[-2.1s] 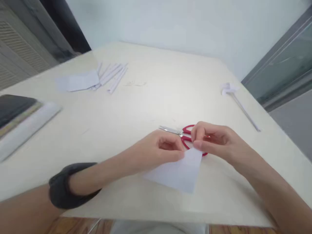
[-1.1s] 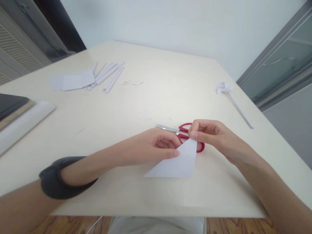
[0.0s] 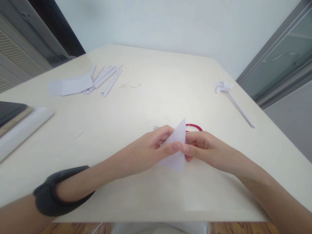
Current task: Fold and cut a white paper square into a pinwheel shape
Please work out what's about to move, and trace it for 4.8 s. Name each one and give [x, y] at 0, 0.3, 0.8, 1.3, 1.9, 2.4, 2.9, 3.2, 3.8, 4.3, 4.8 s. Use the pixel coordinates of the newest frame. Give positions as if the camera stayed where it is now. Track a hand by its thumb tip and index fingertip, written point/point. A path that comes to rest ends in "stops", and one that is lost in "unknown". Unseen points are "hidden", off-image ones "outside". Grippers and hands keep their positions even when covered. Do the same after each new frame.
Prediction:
white paper square: [175, 146] [175, 148] [176, 144] [168, 146] [176, 137] [170, 152] [169, 160] [168, 167] [169, 169] [172, 150] [183, 138]
left hand: [182, 143]/[183, 144] [181, 157]/[184, 139] [178, 141]/[178, 126] [169, 130]/[181, 132] [172, 132]/[169, 142] [176, 139]/[186, 134] [177, 140]/[186, 141] [174, 134]/[186, 145] [170, 130]/[183, 140] [172, 130]/[177, 142] [183, 149]/[179, 122]
right hand: [180, 150]/[185, 159] [181, 148]/[183, 155] [184, 141]/[193, 152] [191, 136]/[186, 122] [185, 143]/[189, 153] [182, 148]/[194, 163] [183, 153]/[194, 164] [182, 159]/[193, 170] [182, 160]/[196, 169] [185, 144]/[194, 154] [187, 131]/[202, 142]

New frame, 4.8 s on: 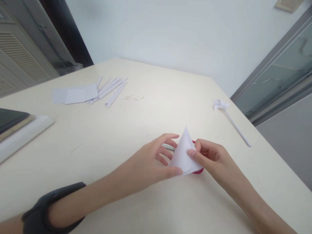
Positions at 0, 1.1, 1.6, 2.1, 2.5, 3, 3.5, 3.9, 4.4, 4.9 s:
white paper square: [185, 157] [181, 159] [180, 159] [173, 156] [174, 151] [179, 154] [183, 166] [185, 161] [186, 157] [184, 156]
left hand: [185, 169]/[181, 139] [180, 161]/[181, 147] [181, 158]/[179, 154] [171, 145]/[177, 142] [173, 139]/[170, 130] [179, 151]/[172, 133] [182, 158]/[178, 141] [178, 155]/[177, 141] [176, 164]/[181, 140] [176, 168]/[178, 145]
right hand: [189, 149]/[204, 161] [188, 156]/[185, 149] [190, 157]/[187, 154] [192, 167]/[176, 148] [192, 164]/[174, 141] [189, 163]/[182, 141] [179, 164]/[182, 162] [184, 159]/[185, 158] [185, 154]/[187, 154] [184, 155]/[187, 154]

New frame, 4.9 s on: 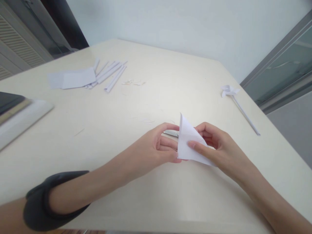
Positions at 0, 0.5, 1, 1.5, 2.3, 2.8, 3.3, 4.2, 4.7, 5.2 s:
white paper square: [191, 143] [191, 146] [190, 143] [195, 139] [197, 136] [196, 136] [195, 136] [195, 140] [193, 135] [194, 137]
left hand: [182, 156]/[184, 132] [182, 157]/[185, 133] [181, 157]/[183, 134] [186, 155]/[185, 137] [182, 155]/[183, 156] [181, 156]/[182, 157] [181, 158]/[182, 158] [180, 151]/[177, 155] [179, 147]/[175, 151] [180, 148]/[175, 151]
right hand: [191, 142]/[193, 142] [187, 146]/[189, 146] [187, 144]/[188, 146] [187, 146]/[188, 147] [187, 144]/[183, 137] [187, 144]/[184, 138] [186, 145]/[184, 138] [195, 141]/[192, 144] [204, 131]/[206, 138] [202, 132]/[206, 139]

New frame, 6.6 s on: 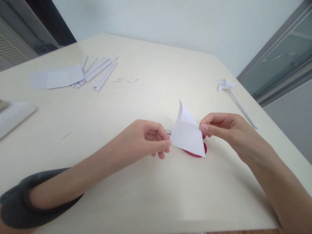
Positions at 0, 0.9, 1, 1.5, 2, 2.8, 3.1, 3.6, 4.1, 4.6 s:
white paper square: [187, 132] [187, 130] [187, 130] [185, 126] [184, 127] [181, 120] [178, 115] [179, 115] [179, 115] [191, 141]
left hand: [173, 144]/[167, 148] [171, 142]/[166, 145] [171, 142]/[166, 145] [169, 139]/[165, 142] [168, 139]/[162, 141] [162, 131]/[158, 135] [161, 126]/[156, 132] [161, 126]/[156, 131] [162, 127]/[156, 133] [172, 151]/[167, 156]
right hand: [202, 125]/[204, 133] [200, 129]/[202, 136] [200, 130]/[202, 136] [198, 127]/[200, 134] [198, 127]/[202, 137] [196, 128]/[197, 137] [195, 131]/[199, 138] [196, 127]/[199, 135] [196, 132]/[202, 140] [194, 138]/[198, 142]

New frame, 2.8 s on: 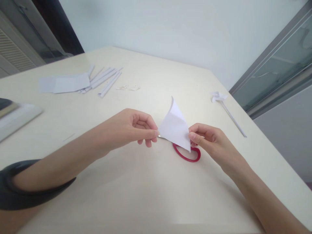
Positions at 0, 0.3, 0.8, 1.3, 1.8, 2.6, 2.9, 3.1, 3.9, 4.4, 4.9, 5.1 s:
white paper square: [175, 127] [173, 123] [174, 122] [174, 122] [184, 145] [185, 152] [184, 152] [185, 156] [183, 162] [171, 152] [160, 149] [162, 143]
left hand: [159, 135]/[155, 139] [158, 131]/[154, 136] [159, 131]/[154, 135] [159, 132]/[154, 137] [167, 153]/[163, 157] [165, 160]/[163, 163] [163, 161]/[162, 165] [163, 162]/[162, 166] [162, 174]/[164, 177] [154, 142]/[154, 144] [154, 135]/[153, 136] [151, 132]/[154, 134]
right hand: [188, 134]/[189, 142] [188, 136]/[191, 143] [189, 133]/[191, 140] [189, 138]/[194, 145] [186, 142]/[190, 146] [187, 137]/[200, 147] [187, 136]/[195, 148] [189, 134]/[198, 147] [188, 135]/[190, 145] [190, 132]/[195, 139] [187, 145]/[195, 152] [186, 142]/[193, 151]

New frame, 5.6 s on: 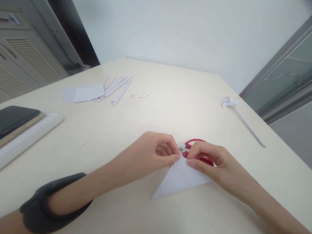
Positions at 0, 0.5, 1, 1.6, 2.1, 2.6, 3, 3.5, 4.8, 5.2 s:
white paper square: [180, 178] [187, 179] [195, 169] [193, 160] [190, 151] [186, 152] [187, 154] [187, 155] [185, 150] [187, 151]
left hand: [179, 156]/[179, 162] [185, 166]/[182, 172] [183, 172]/[190, 182] [180, 164]/[184, 172] [184, 161]/[186, 161] [183, 166]/[186, 161] [185, 169]/[186, 163] [186, 173]/[188, 163] [184, 170]/[193, 151] [189, 168]/[194, 151]
right hand: [188, 160]/[193, 167] [191, 162]/[195, 168] [198, 148]/[202, 159] [201, 148]/[198, 161] [194, 159]/[196, 167] [190, 168]/[189, 161] [190, 173]/[190, 159] [191, 175]/[189, 158] [198, 174]/[194, 158] [192, 175]/[189, 167]

